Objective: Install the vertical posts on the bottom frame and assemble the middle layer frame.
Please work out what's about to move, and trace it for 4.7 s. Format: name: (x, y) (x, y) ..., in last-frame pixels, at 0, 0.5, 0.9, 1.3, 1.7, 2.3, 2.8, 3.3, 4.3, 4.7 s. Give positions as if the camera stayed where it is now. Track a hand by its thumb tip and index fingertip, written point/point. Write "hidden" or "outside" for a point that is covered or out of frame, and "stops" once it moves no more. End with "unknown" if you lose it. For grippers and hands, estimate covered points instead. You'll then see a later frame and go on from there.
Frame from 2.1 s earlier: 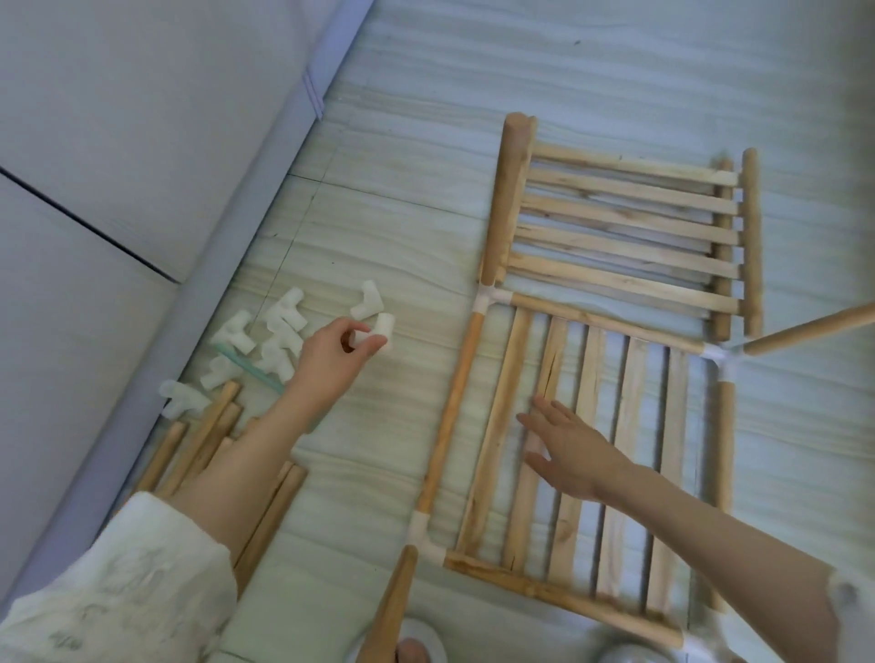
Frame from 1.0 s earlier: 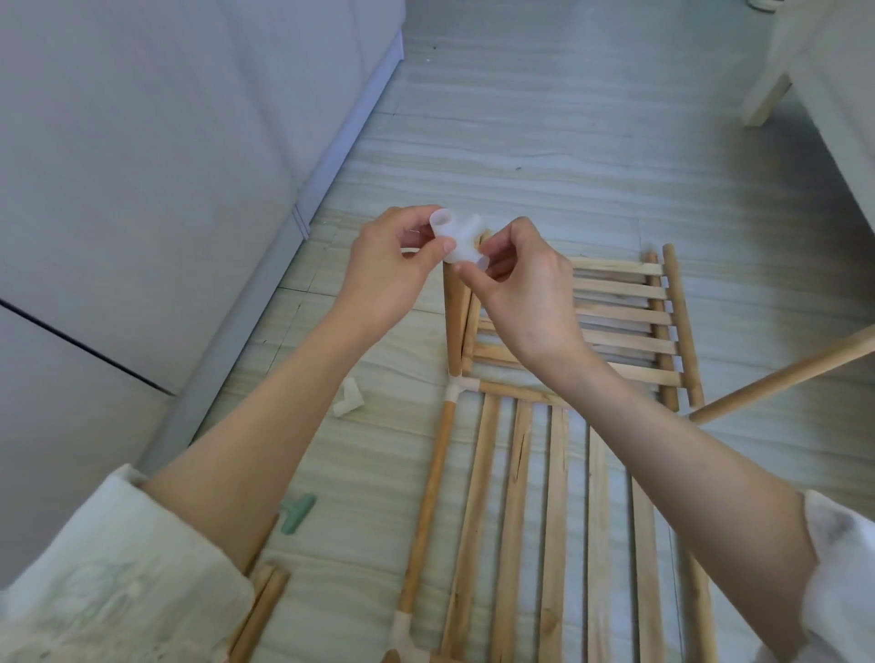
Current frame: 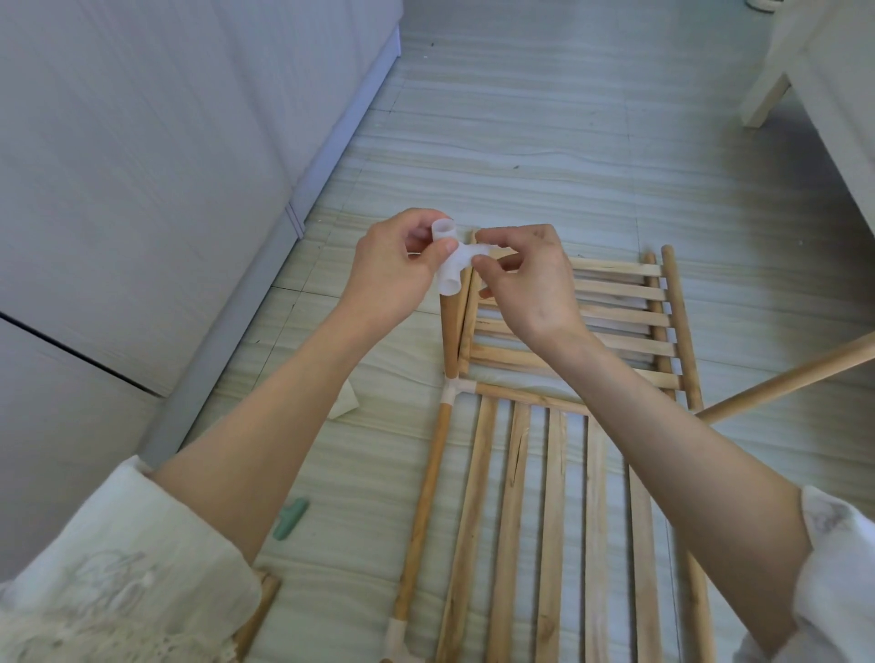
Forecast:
white plastic corner connector: (455, 256) (453, 254) (433, 268) (456, 278) (447, 286) stops
white plastic corner connector: (344, 401) (344, 401) (344, 400) (343, 399) (343, 398) (384, 449) (396, 521) (397, 490) outside outside
left hand: (450, 238)/(455, 223) (453, 246)/(463, 241) (431, 262)/(439, 267) (447, 273)/(454, 268) (338, 411)/(339, 382) (375, 439)/(373, 433) (382, 526)/(410, 484) (408, 503)/(408, 466) outside outside
right hand: (480, 250)/(477, 228) (458, 261)/(456, 244) (446, 275)/(437, 256) (471, 283)/(470, 260) (477, 461)/(479, 426) (482, 504)/(479, 457) (474, 528)/(469, 486) (466, 527)/(464, 520) outside outside

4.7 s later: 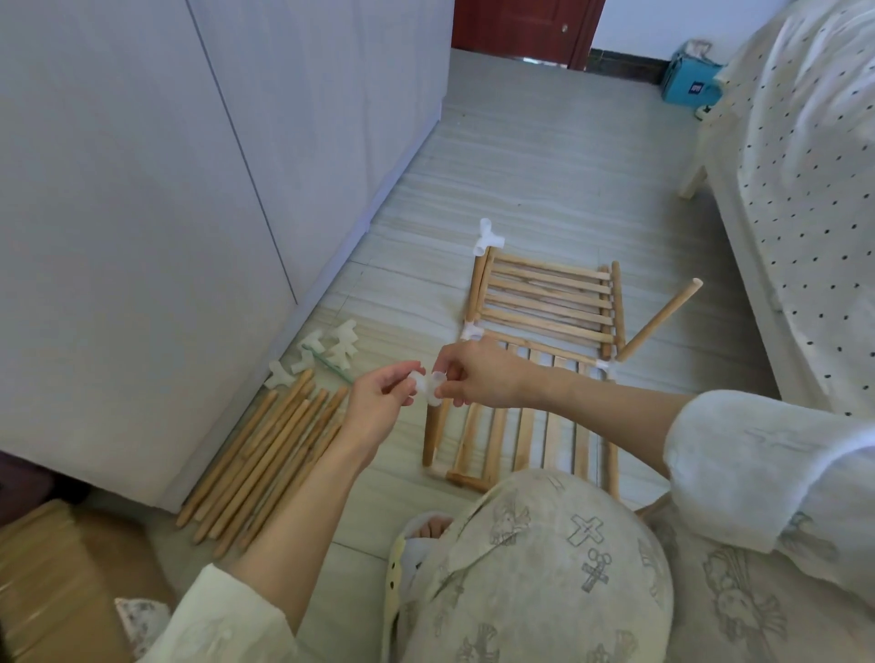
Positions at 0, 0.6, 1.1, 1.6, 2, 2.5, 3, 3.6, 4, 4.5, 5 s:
white plastic corner connector: (428, 385) (430, 387) (442, 387) (449, 394) (448, 394) (445, 397) (430, 398) (442, 407) (450, 413) (460, 421) (460, 421)
left hand: (411, 380)/(418, 362) (419, 399)/(419, 363) (446, 384)/(428, 358) (450, 381)/(443, 364) (439, 379)/(440, 362) (425, 376)/(428, 363) (411, 380)/(420, 370) (429, 365)/(438, 391) (432, 377)/(441, 390) (368, 428)/(380, 425) (335, 415)/(313, 413)
right hand: (431, 389)/(432, 380) (428, 397)/(434, 386) (453, 395)/(445, 379) (453, 411)/(452, 408) (450, 411)/(482, 422) (454, 406)/(475, 421) (440, 410)/(461, 425) (456, 414)/(462, 422) (458, 421)/(466, 430) (480, 410)/(487, 424) (470, 401)/(467, 407)

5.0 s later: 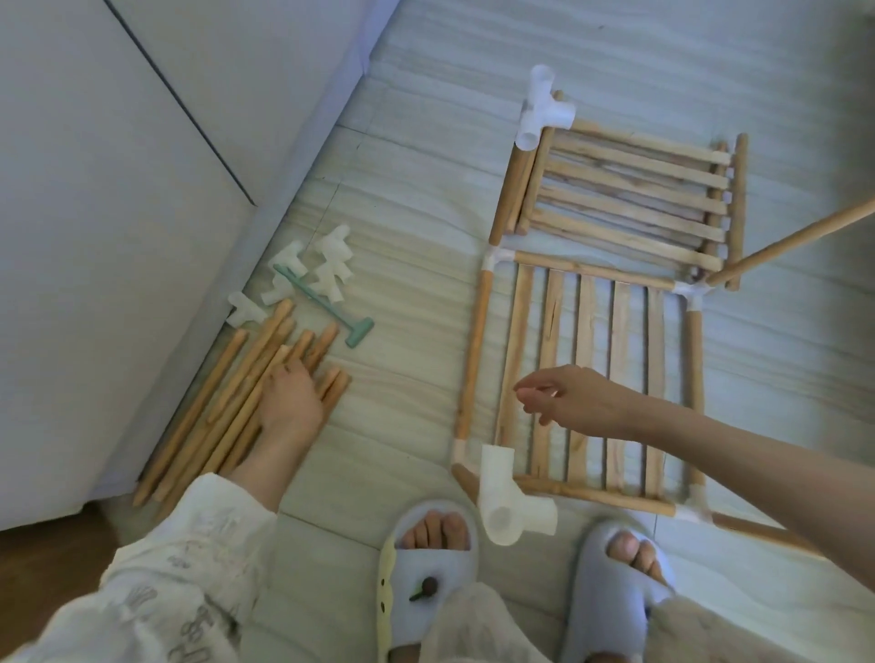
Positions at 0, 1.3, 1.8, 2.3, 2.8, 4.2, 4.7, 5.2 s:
white plastic corner connector: (541, 109) (541, 109) (541, 109) (541, 109) (505, 119) (491, 153) (521, 114) (525, 115)
white plastic corner connector: (509, 503) (509, 503) (509, 503) (566, 585) (540, 576) (567, 615) (540, 559) (509, 514)
round wooden rod: (290, 385) (443, 250) (458, 286) (491, 360) (491, 375) (501, 385) (491, 322) (489, 304)
left hand: (324, 369)/(297, 361) (438, 149)/(445, 149) (467, 175)/(475, 180) (498, 242)/(518, 246) (493, 252)/(509, 251) (509, 240)/(526, 264) (513, 199)/(525, 227) (530, 175)/(532, 232)
right hand: (513, 388)/(507, 386) (523, 353)/(508, 376) (530, 347)/(513, 372) (556, 214)/(557, 184) (477, 111)/(477, 108) (476, 145)/(488, 164) (575, 311)/(545, 308) (499, 583)/(509, 500)

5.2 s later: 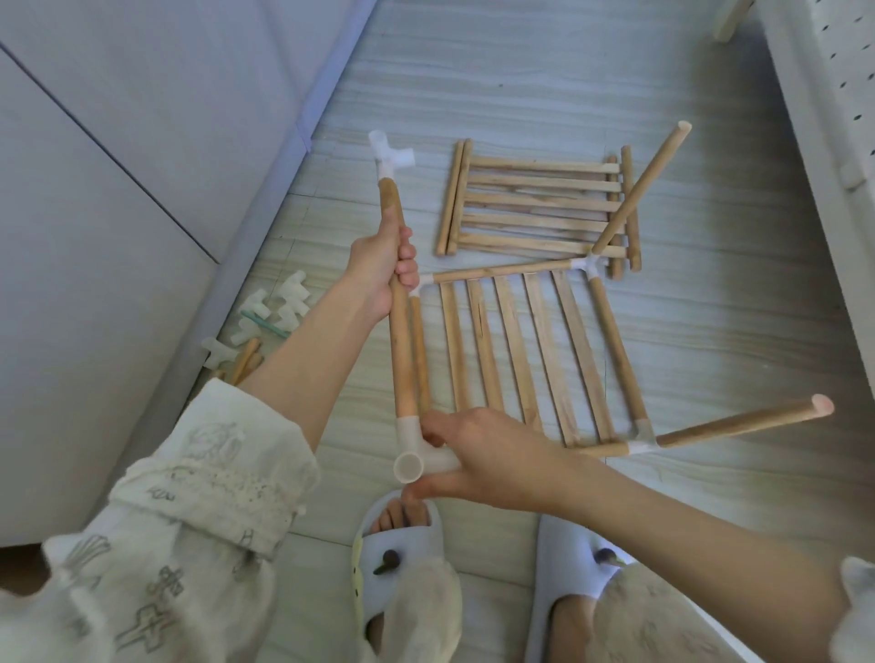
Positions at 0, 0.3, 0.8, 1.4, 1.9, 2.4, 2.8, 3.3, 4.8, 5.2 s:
white plastic corner connector: (388, 156) (386, 157) (412, 159) (403, 157) (432, 127) (427, 119) (418, 139) stops
white plastic corner connector: (418, 455) (418, 452) (428, 447) (416, 445) (377, 382) (334, 362) hidden hidden hidden hidden
round wooden rod: (398, 301) (400, 297) (418, 295) (407, 293) (402, 248) (378, 236) (383, 251) stops
slatted wooden shelf panel: (543, 206) (543, 206) (543, 206) (543, 206) (543, 206) (543, 206) (543, 206) (544, 201) outside (583, 35)
left hand: (400, 196)/(412, 237) (399, 198)/(406, 239) (414, 219)/(426, 249) (401, 220)/(417, 249) (420, 275)/(417, 284) (398, 226)/(385, 196) (506, 285)/(517, 246) (492, 379)/(495, 308) (473, 12)/(485, 24) (422, 88)/(429, 70)
right hand: (399, 496)/(416, 443) (405, 478)/(429, 443) (398, 470)/(446, 456) (388, 472)/(420, 425) (383, 414)/(382, 391) (505, 317)/(504, 296) (567, 257)/(568, 241) (555, 254)/(557, 240) (646, 38)/(651, 43) (609, 173)/(615, 151)

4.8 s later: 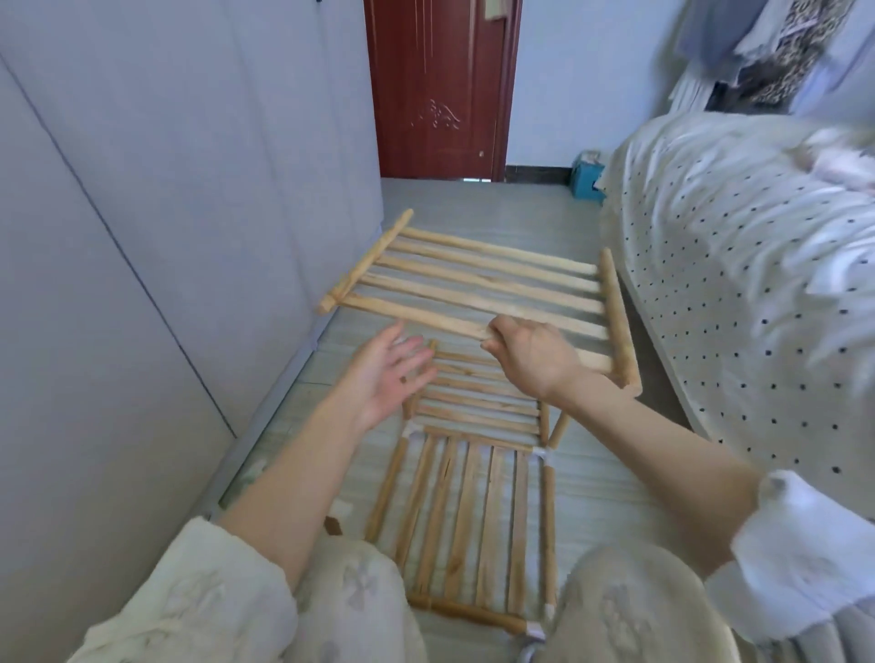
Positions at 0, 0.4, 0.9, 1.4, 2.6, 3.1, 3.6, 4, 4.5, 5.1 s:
white plastic corner connector: hidden hidden (324, 500) hidden (386, 554) (388, 559) stops
slatted wooden shelf panel: (481, 294) (458, 333) (482, 414) (516, 436) (541, 452) (517, 456) (517, 453) (509, 453) (507, 455) (511, 462)
left hand: (409, 326)/(416, 325) (385, 361)/(390, 347) (421, 434)/(424, 423) (323, 457)/(347, 449) (381, 521)/(390, 520) (385, 519)/(391, 523) (386, 520)/(395, 521) (387, 518)/(396, 523) stops
right hand: (482, 334)/(491, 331) (459, 395)/(468, 383) (469, 471)/(481, 481) (466, 473)/(475, 484) (450, 446)/(457, 457) (432, 444)/(437, 455) (439, 441)/(444, 453) (431, 442)/(435, 452) (429, 447)/(433, 460) (439, 454)/(434, 466)

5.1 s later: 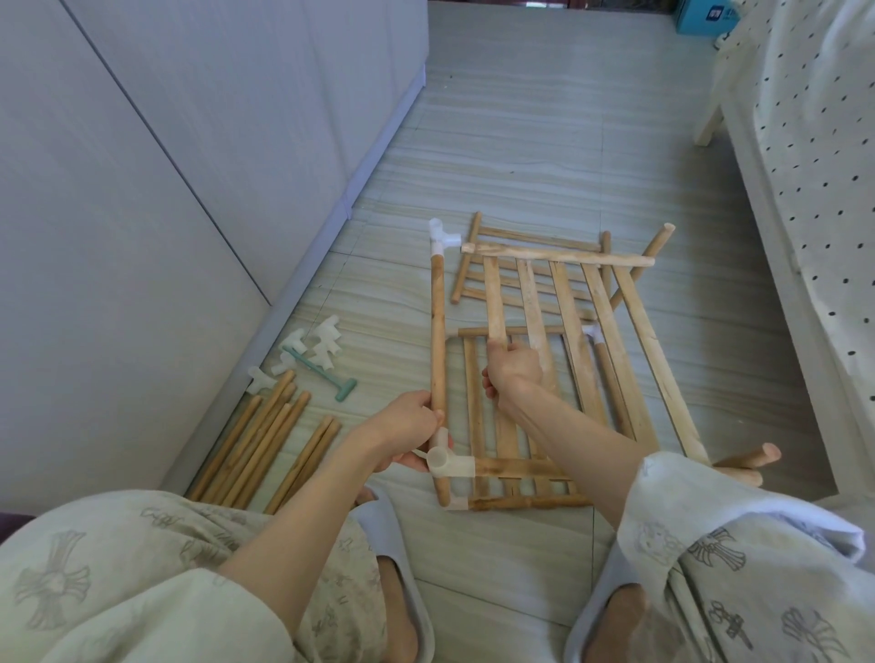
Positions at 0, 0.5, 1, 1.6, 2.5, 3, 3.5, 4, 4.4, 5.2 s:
white plastic corner connector: (442, 238) (442, 238) (442, 238) (442, 238) (442, 238) (442, 238) (442, 238) (442, 238) (442, 238) (500, 152)
white plastic corner connector: (446, 458) (445, 457) (447, 460) (428, 480) stops
slatted wooden shelf panel: (578, 355) (582, 352) (584, 350) (565, 358) (526, 377) (541, 335) (557, 331) (594, 376) (582, 346) (570, 347)
left hand: (440, 408)/(451, 413) (441, 410)/(456, 415) (468, 403)/(447, 397) (509, 406)/(477, 415) (485, 410)/(498, 406) (475, 389)/(482, 378) (445, 364)/(437, 351) (431, 358)/(417, 339) (439, 266)/(406, 253) (423, 227)/(425, 233)
right hand: (493, 340)/(486, 353) (498, 339)/(491, 349) (498, 336)/(492, 348) (475, 348)/(482, 360) (463, 357)/(465, 371) (568, 317)/(608, 309) (638, 285)/(635, 326) (656, 286)/(665, 337) (654, 294)/(657, 329) (630, 294)/(640, 326)

